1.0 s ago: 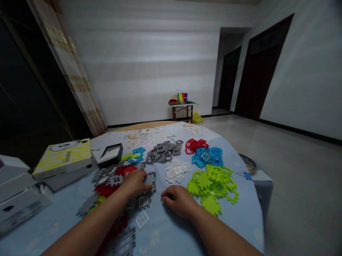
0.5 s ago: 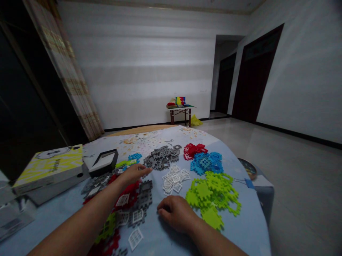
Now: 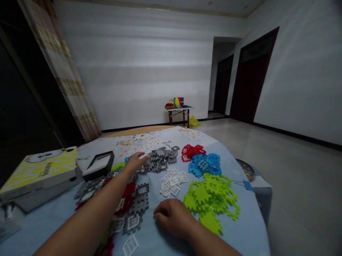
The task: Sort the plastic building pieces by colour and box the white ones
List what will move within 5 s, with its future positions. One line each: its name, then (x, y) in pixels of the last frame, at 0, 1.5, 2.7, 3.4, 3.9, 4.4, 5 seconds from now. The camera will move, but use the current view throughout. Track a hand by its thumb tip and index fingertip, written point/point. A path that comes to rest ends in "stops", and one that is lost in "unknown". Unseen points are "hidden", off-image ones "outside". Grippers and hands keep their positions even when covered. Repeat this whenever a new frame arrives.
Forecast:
grey toothed tile with opening: (142, 191) (147, 184) (155, 201) (152, 198) (138, 178) (137, 157) hidden
left hand: (151, 155)/(146, 154) (139, 174)/(137, 172) (153, 185)/(152, 181) (157, 205)/(152, 192) (148, 178)/(143, 174) (146, 158)/(143, 158) (134, 220)/(136, 205)
right hand: (159, 216)/(153, 217) (159, 215)/(154, 217) (159, 205)/(155, 208) (160, 202)/(157, 205) (156, 208)/(153, 210) (157, 208)/(153, 211) (155, 212)/(153, 216)

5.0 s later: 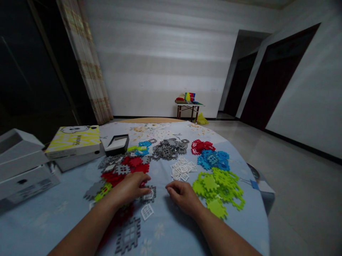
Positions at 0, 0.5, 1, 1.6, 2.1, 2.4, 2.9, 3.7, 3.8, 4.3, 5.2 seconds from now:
solid grey square tile: (149, 194) (153, 187) (162, 186) (160, 179) (155, 208) (154, 210) (156, 200) (159, 155) (163, 143) hidden hidden
white square window insert: (149, 194) (152, 187) (162, 187) (155, 190) (147, 171) hidden hidden hidden hidden hidden hidden
white arched window insert: (147, 211) (147, 211) (147, 211) (147, 211) (147, 211) (147, 211) (147, 211) (147, 211) (147, 211) (147, 211) (160, 191)
left hand: (150, 192)/(151, 182) (151, 197)/(156, 179) (160, 187)/(160, 174) (154, 178)/(157, 181) (151, 172)/(149, 167) (169, 167)/(166, 166) (163, 171)/(162, 173) (159, 153)/(155, 157) (162, 144)/(159, 146) (138, 154)/(137, 153) (101, 173)/(104, 169)
right hand: (168, 189)/(165, 192) (168, 189)/(165, 189) (167, 185)/(167, 189) (170, 186)/(166, 182) (165, 202)/(161, 204) (166, 204)/(161, 206) (166, 197)/(164, 199) (164, 194)/(163, 196) (164, 193)/(163, 195) (164, 197)/(161, 197) (164, 189)/(163, 189)

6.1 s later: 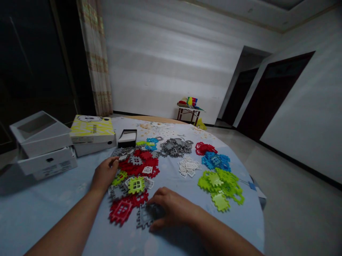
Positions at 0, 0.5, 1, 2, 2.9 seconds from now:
grey four-pane window tile: (145, 215) (171, 161) hidden hidden hidden
left hand: (118, 161)/(119, 159) (119, 160)/(121, 158) (120, 160)/(122, 158) (135, 160)/(134, 157) (114, 158)/(114, 157)
right hand: (151, 236)/(145, 206) (174, 167)/(173, 157) (177, 165)/(176, 162) (172, 183)/(168, 182) (160, 171)/(159, 172)

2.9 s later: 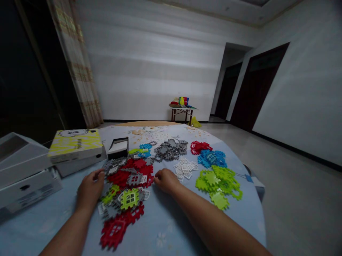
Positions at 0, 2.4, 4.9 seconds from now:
left hand: (104, 172)/(104, 171) (106, 171)/(108, 172) (117, 171)/(114, 170)
right hand: (155, 179)/(155, 179) (183, 152)/(182, 149) unknown

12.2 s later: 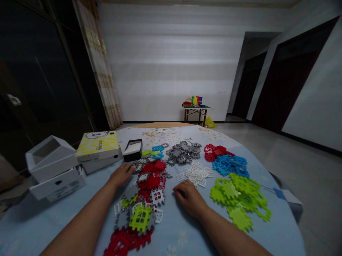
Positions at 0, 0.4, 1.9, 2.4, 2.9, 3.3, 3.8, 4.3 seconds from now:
lime green window tile: (141, 218) (141, 218) (162, 211) (218, 164) hidden hidden hidden hidden
grey tile with white window: hidden hidden hidden hidden (169, 209) (169, 209) (164, 213) (170, 191)
right hand: (177, 193)/(172, 192) (177, 194)/(173, 193) (165, 205)/(163, 201) (220, 164)/(218, 162) (229, 171)/(228, 169) (178, 193)/(175, 188) (161, 224)/(153, 209) (178, 203)/(172, 180)

